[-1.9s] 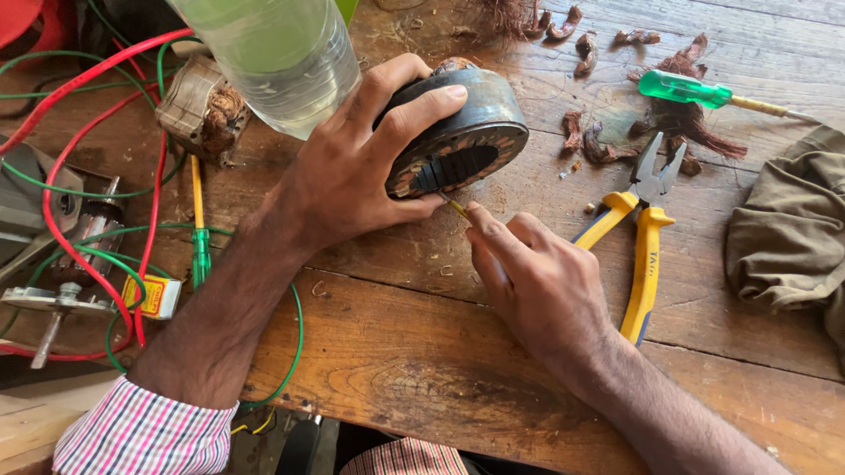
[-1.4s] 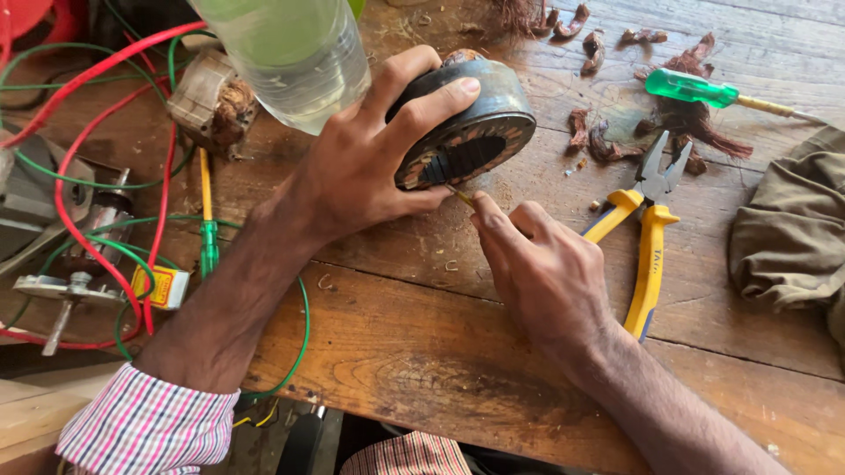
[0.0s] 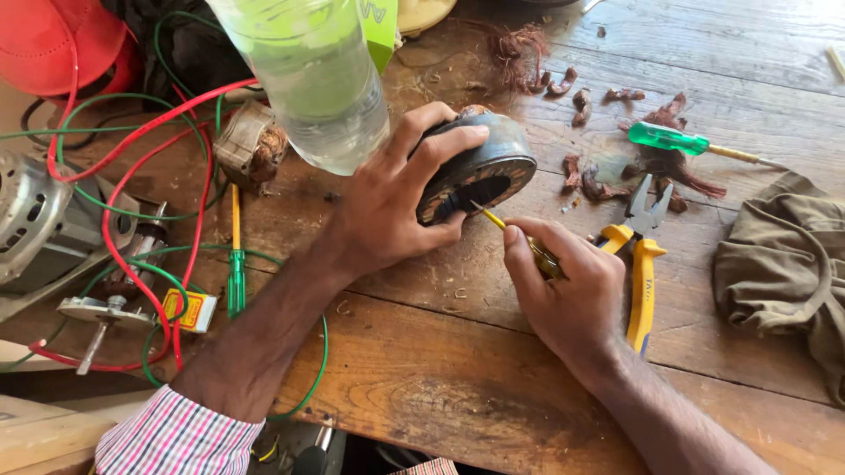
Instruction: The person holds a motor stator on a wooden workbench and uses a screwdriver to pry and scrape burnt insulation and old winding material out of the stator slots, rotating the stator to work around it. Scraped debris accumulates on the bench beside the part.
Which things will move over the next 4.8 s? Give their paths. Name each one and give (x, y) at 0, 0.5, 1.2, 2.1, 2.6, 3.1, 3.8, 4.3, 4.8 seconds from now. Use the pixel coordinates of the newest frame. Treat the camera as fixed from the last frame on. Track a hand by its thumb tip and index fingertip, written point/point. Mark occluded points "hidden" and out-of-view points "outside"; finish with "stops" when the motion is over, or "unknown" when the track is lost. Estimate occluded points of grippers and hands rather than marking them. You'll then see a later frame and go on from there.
yellow-handled screwdriver: (520, 240) (520, 244) (533, 243) (555, 248) stops
left hand: (461, 219)/(478, 131) (463, 206)/(475, 129) (452, 189)/(440, 112) (461, 178)/(451, 109) (463, 178)/(451, 111) (463, 180)/(451, 110) (464, 181)/(452, 111) (466, 181)/(454, 111) (468, 190)/(456, 119)
right hand: (510, 232)/(511, 222) (504, 236)/(508, 224) (518, 248)/(524, 230) (466, 227)/(468, 192) (466, 228)/(469, 213) (467, 217)/(484, 183) (475, 219)/(472, 186) (464, 210)/(485, 192) (484, 208)/(491, 197)

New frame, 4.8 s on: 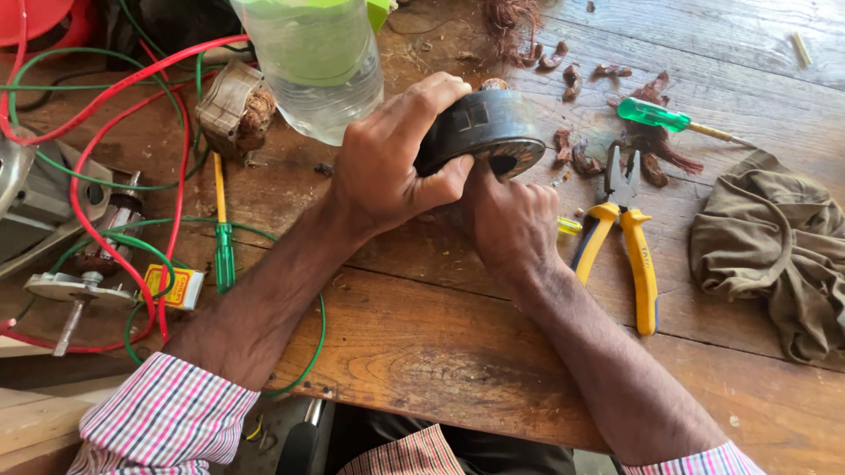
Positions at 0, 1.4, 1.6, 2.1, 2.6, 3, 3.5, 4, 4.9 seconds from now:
left hand: (466, 160)/(456, 85) (464, 152)/(451, 81) (464, 155)/(449, 85) (478, 171)/(466, 102) (474, 181)/(463, 78) (471, 188)/(454, 76) (469, 186)/(449, 73) (472, 186)/(451, 75) (470, 183)/(448, 61)
right hand: (474, 181)/(481, 169) (467, 159)/(455, 182) (469, 160)/(456, 187) (490, 163)/(475, 194) (486, 197)/(463, 197) (467, 228)/(466, 198) (469, 217)/(477, 178) (485, 211)/(468, 178) (463, 222)/(467, 174)

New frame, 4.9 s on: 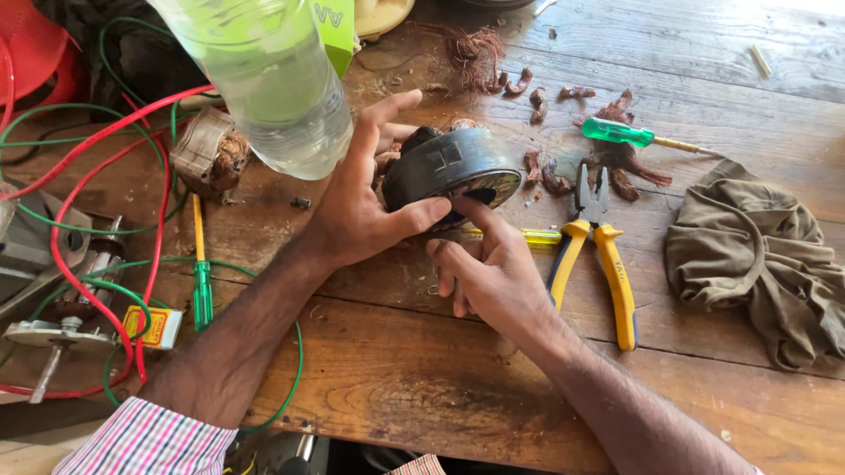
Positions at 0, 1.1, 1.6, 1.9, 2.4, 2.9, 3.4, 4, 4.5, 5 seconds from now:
yellow-handled screwdriver: (520, 236) (520, 236) (520, 236) (517, 238) (511, 241) (490, 269) (489, 262) stops
left hand: (439, 209)/(409, 96) (439, 209)/(420, 104) (437, 210)/(423, 111) (433, 206)/(418, 111) (414, 204)/(433, 144) (447, 193)/(424, 141) stops
right hand: (437, 247)/(441, 199) (451, 225)/(456, 212) (441, 215)/(447, 198) (469, 230)/(472, 215) (514, 253)/(519, 232) (481, 284)/(477, 257) (475, 273)/(477, 248) (475, 274)/(468, 245) stops

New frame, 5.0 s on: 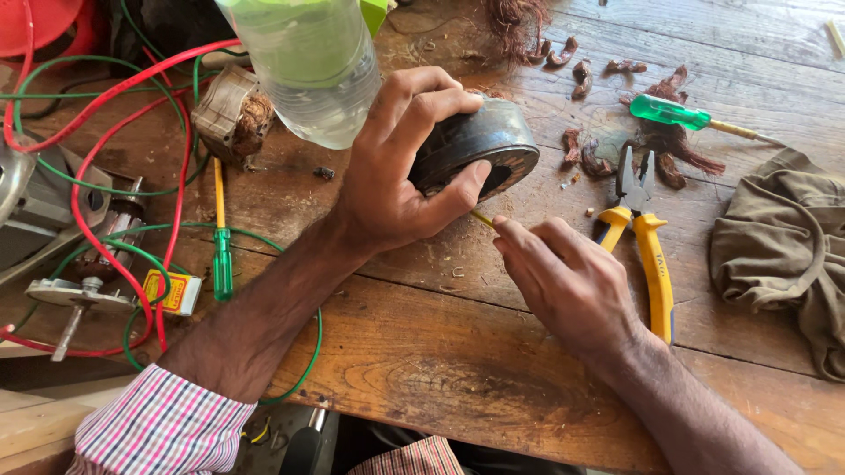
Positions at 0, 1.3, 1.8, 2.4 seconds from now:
left hand: (479, 167)/(465, 107) (466, 217)/(493, 117) (466, 212)/(493, 116) (474, 196)/(486, 145)
right hand: (501, 257)/(497, 223) (502, 245)/(497, 219) (506, 233)/(507, 206) (514, 231)/(515, 209)

